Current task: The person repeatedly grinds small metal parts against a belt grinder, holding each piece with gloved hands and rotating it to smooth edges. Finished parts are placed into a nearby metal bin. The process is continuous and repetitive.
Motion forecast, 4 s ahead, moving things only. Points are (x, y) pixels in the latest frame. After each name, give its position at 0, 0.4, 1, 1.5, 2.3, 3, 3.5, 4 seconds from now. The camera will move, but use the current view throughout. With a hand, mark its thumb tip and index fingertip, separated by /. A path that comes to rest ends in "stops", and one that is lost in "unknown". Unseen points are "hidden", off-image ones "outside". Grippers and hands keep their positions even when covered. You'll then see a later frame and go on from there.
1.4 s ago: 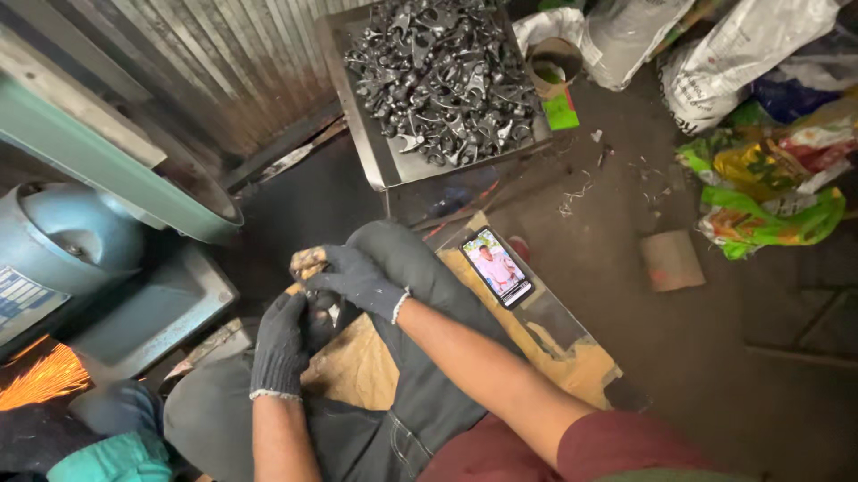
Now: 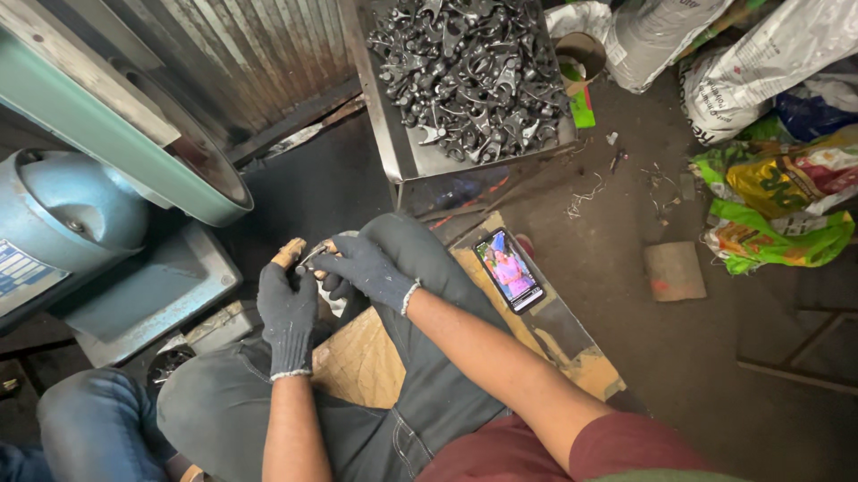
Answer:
small forked metal part: (312, 257) (305, 255) (272, 242) (286, 232) (288, 231) (294, 225) (263, 227) (282, 228)
left hand: (304, 272)/(294, 245) (295, 270)/(282, 240) (254, 250)/(262, 256) (275, 243)/(265, 230) (280, 245)/(270, 230) (284, 234)/(279, 231) (259, 237)/(271, 237) (269, 229)/(282, 242)
right hand: (318, 260)/(315, 262) (313, 259)/(305, 262) (282, 246)/(276, 241) (298, 234)/(290, 228) (305, 236)/(303, 229) (304, 222)/(297, 212) (274, 229)/(278, 230) (289, 225)/(290, 226)

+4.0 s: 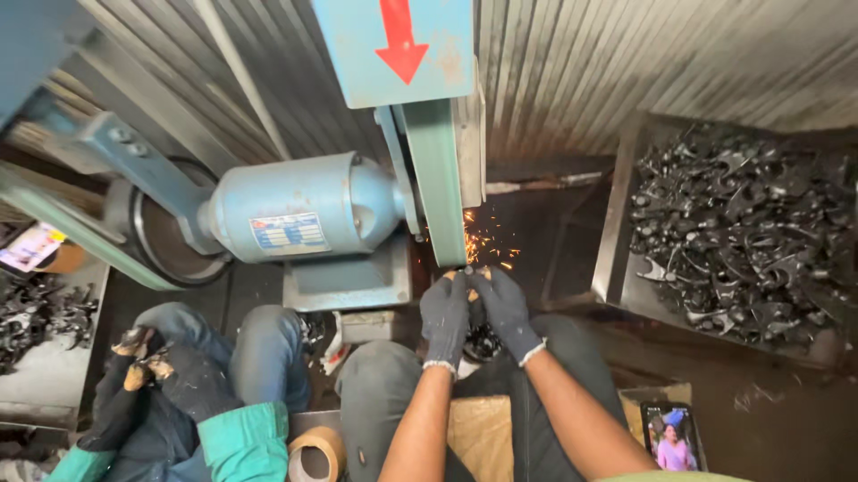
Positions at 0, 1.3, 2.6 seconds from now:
small forked metal part: (469, 276) (460, 295) (469, 277)
left hand: (462, 274)/(462, 287) (456, 306)/(451, 287) (463, 283)/(458, 287)
right hand: (477, 277)/(474, 276) (464, 296)/(458, 301) (479, 277)/(472, 277)

